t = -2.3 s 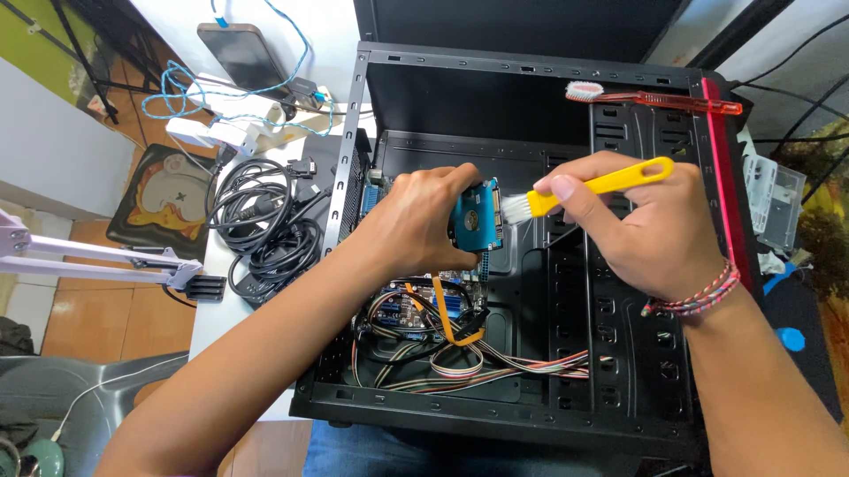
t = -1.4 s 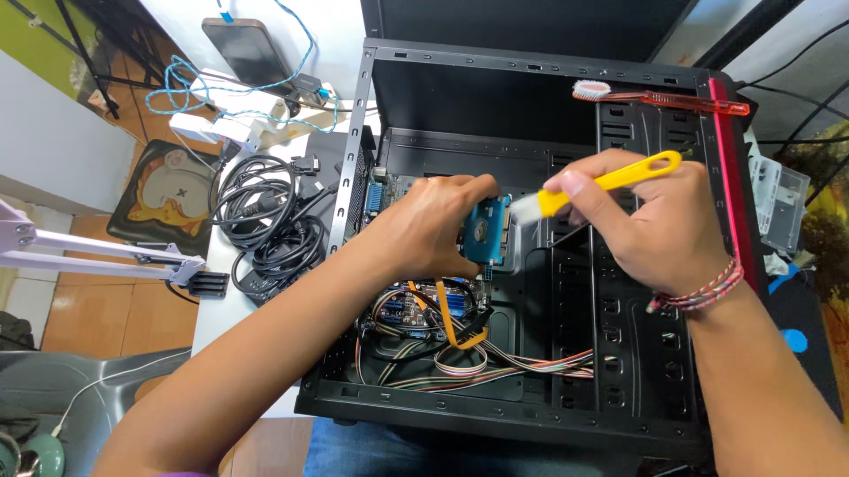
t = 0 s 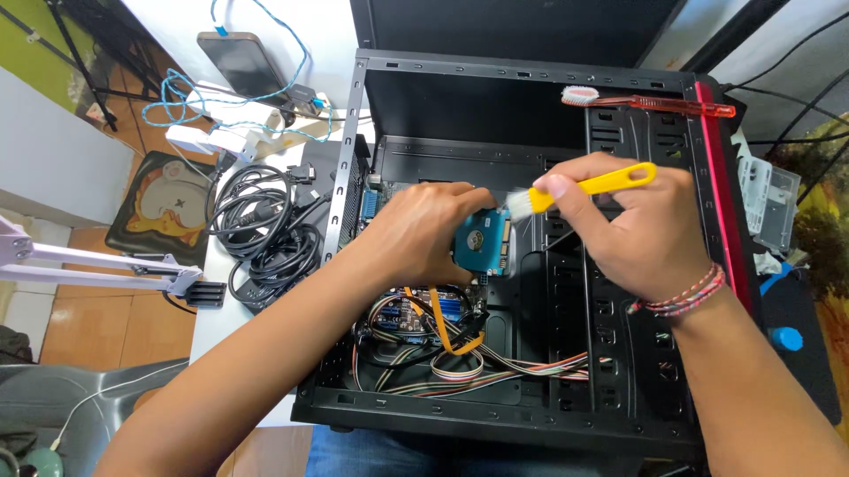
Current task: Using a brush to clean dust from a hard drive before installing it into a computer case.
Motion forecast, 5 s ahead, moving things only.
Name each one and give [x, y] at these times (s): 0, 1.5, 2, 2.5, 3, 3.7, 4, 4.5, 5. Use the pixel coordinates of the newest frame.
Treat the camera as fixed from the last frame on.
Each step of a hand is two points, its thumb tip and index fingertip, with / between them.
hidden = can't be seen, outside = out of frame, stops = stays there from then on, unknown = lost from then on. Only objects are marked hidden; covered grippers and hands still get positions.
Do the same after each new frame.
2.5-inch hard drive: [480, 241] [479, 227] [483, 226] [487, 216] [499, 205] [509, 212] [504, 211] [500, 227] [501, 215]
yellow cleaning brush: [584, 188] [590, 192] [577, 212] [584, 207] [652, 147] [533, 178] [522, 173] [580, 159] [580, 159]
left hand: [463, 280]/[486, 210] [485, 278]/[490, 193] [486, 278]/[486, 193] [495, 274]/[486, 189] [507, 255]/[518, 167] [502, 198]/[513, 143] [499, 207]/[509, 162] [467, 146]/[520, 170] [451, 154]/[498, 160]
right hand: [550, 181]/[544, 180] [558, 195]/[544, 196] [549, 222]/[533, 219] [553, 218]/[541, 212] [630, 130]/[593, 159] [493, 257]/[512, 139] [493, 255]/[508, 145] [556, 158]/[547, 157] [565, 153]/[544, 153]

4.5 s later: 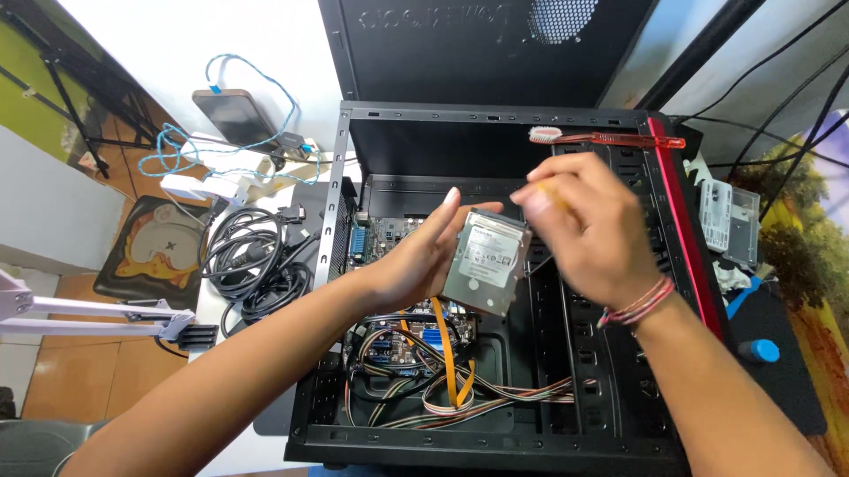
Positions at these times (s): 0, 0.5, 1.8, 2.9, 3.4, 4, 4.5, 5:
2.5-inch hard drive: [486, 262] [486, 251] [479, 253] [473, 250] [471, 248] [479, 257] stops
yellow cleaning brush: [554, 199] [554, 199] [542, 200] [566, 201] [561, 205] [509, 237] [513, 229] [522, 235]
left hand: [451, 190]/[502, 207] [436, 198]/[481, 199] [426, 206]/[471, 198] [422, 203]/[466, 193] [418, 200]/[461, 192] [435, 207]/[480, 206] [433, 206]/[479, 207] [430, 203]/[478, 201]
right hand: [532, 199]/[525, 197] [539, 194]/[522, 194] [530, 190]/[523, 199] [547, 190]/[540, 202] [541, 198]/[536, 203] [481, 237]/[480, 237] [490, 222]/[483, 227] [497, 229]/[489, 240]

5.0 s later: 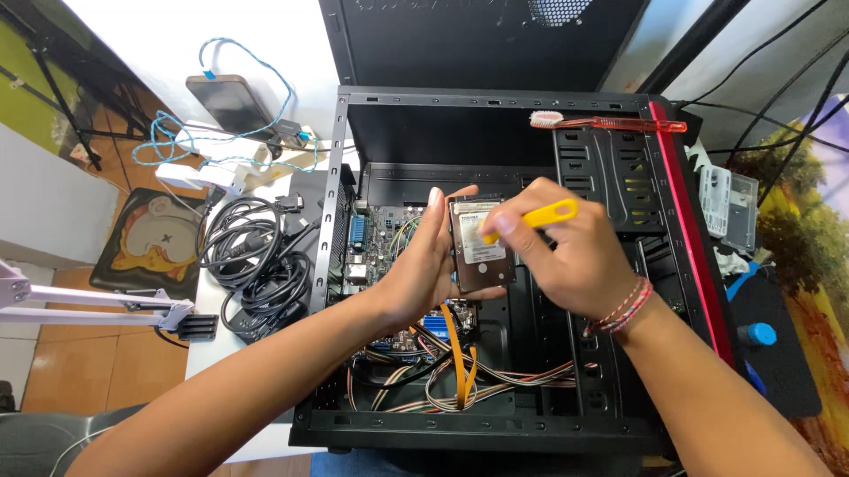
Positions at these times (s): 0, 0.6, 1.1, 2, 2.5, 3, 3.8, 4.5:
2.5-inch hard drive: [482, 245] [478, 238] [473, 232] [472, 229] [472, 231] [475, 233] [477, 238] [478, 244]
yellow cleaning brush: [525, 223] [522, 226] [534, 217] [563, 198] [561, 192] [563, 188] [566, 175] [541, 194]
left hand: [430, 192]/[479, 190] [424, 188]/[474, 184] [416, 183]/[464, 175] [415, 184]/[462, 174] [416, 184]/[465, 173] [419, 184]/[466, 173] [425, 190]/[472, 181] [426, 190]/[479, 187]
right hand: [500, 217]/[492, 229] [500, 224]/[490, 238] [523, 204]/[519, 220] [544, 189]/[528, 213] [546, 181]/[527, 198] [543, 181]/[528, 187] [548, 168]/[537, 167] [520, 196]/[516, 188]

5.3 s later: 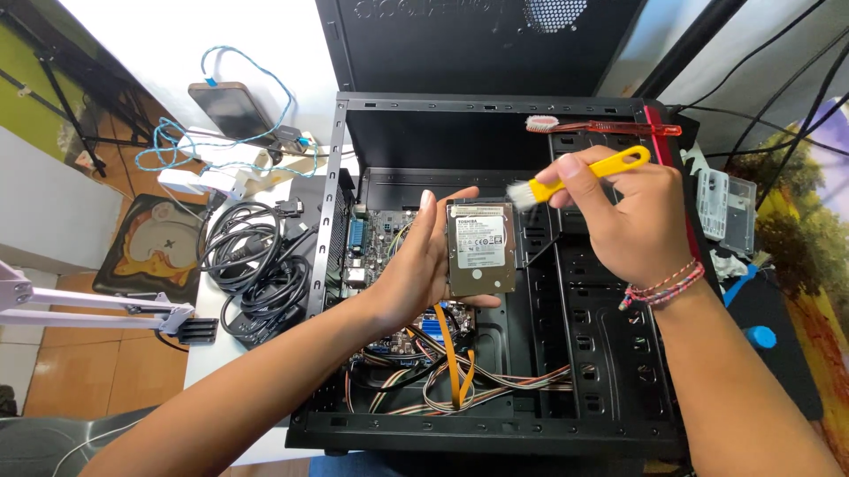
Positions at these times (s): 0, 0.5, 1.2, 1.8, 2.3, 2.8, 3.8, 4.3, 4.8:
2.5-inch hard drive: [480, 246] [482, 250] [465, 231] [457, 221] [454, 216] [454, 214] [459, 217] stops
yellow cleaning brush: [578, 176] [561, 177] [520, 225] [542, 198] [507, 235] [534, 218] [498, 250] [487, 256] [487, 262]
left hand: [423, 194]/[477, 189] [430, 194]/[484, 192] [412, 184]/[460, 177] [395, 180]/[438, 165] [396, 181]/[438, 164] [398, 178]/[435, 161] [408, 180]/[447, 163] stops
right hand: [564, 160]/[546, 174] [546, 166]/[528, 170] [504, 221]/[489, 231] [530, 190]/[512, 200] [497, 241]/[474, 240] [519, 215]/[508, 221] [476, 246]/[486, 246] [472, 252]/[466, 254] [468, 262]/[469, 263]

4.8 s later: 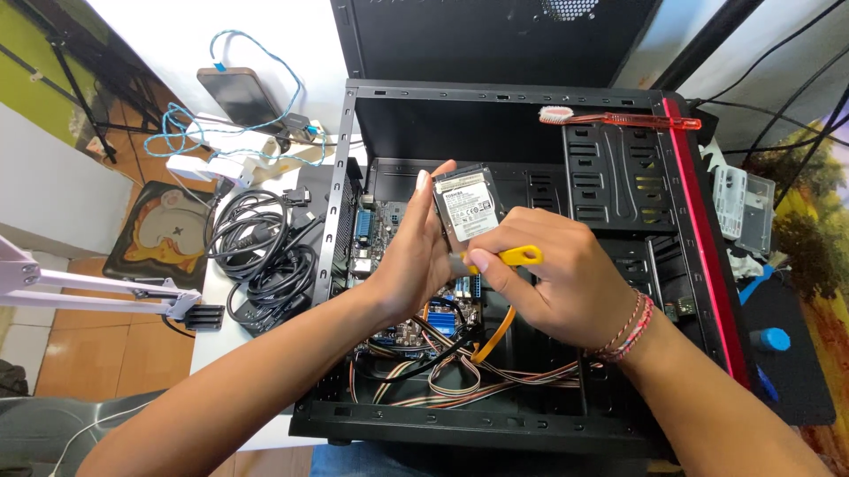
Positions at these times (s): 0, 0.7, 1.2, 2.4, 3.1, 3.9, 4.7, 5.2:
2.5-inch hard drive: [468, 215] [463, 209] [463, 210] [465, 221] [461, 223] [468, 237] [481, 235] [490, 235]
yellow cleaning brush: [496, 260] [536, 226] [547, 213] [562, 211] [574, 193] [583, 179] [546, 210] [553, 209]
left hand: [419, 177]/[458, 162] [406, 173]/[444, 158] [412, 174]/[443, 160] [492, 282]/[452, 172] [482, 265]/[448, 178] [484, 298]/[453, 162] [481, 270]/[485, 198] [477, 252]/[472, 233]
right hand: [477, 259]/[478, 261] [510, 219]/[513, 221] [522, 202]/[529, 211] [545, 210]/[526, 217] [559, 191]/[541, 191] [575, 158]/[557, 185] [508, 240]/[510, 216] [520, 247]/[523, 220]

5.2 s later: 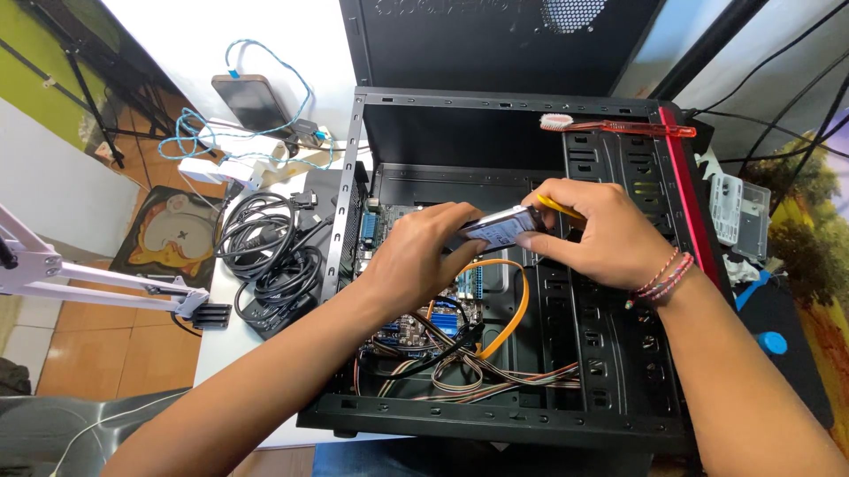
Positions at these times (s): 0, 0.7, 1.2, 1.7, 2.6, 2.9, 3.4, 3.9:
2.5-inch hard drive: [495, 232] [496, 246] [492, 257] [489, 254] [477, 244] [483, 240] [487, 239] [492, 259]
yellow cleaning brush: [557, 207] [574, 199] [548, 213] [555, 208] [572, 205] [582, 200] [603, 191] [535, 243]
left hand: [483, 248]/[477, 230] [489, 255]/[480, 229] [486, 268]/[473, 247] [485, 262]/[469, 243] [486, 249]/[466, 229] [483, 247]/[462, 230] [482, 246]/[462, 231] [498, 272]/[485, 252]
right hand: [524, 244]/[527, 217] [536, 213]/[539, 213] [554, 193]/[532, 208] [555, 194]/[536, 206] [570, 180]/[555, 199] [575, 171]/[566, 192] [593, 154]/[585, 186] [512, 299]/[499, 252]

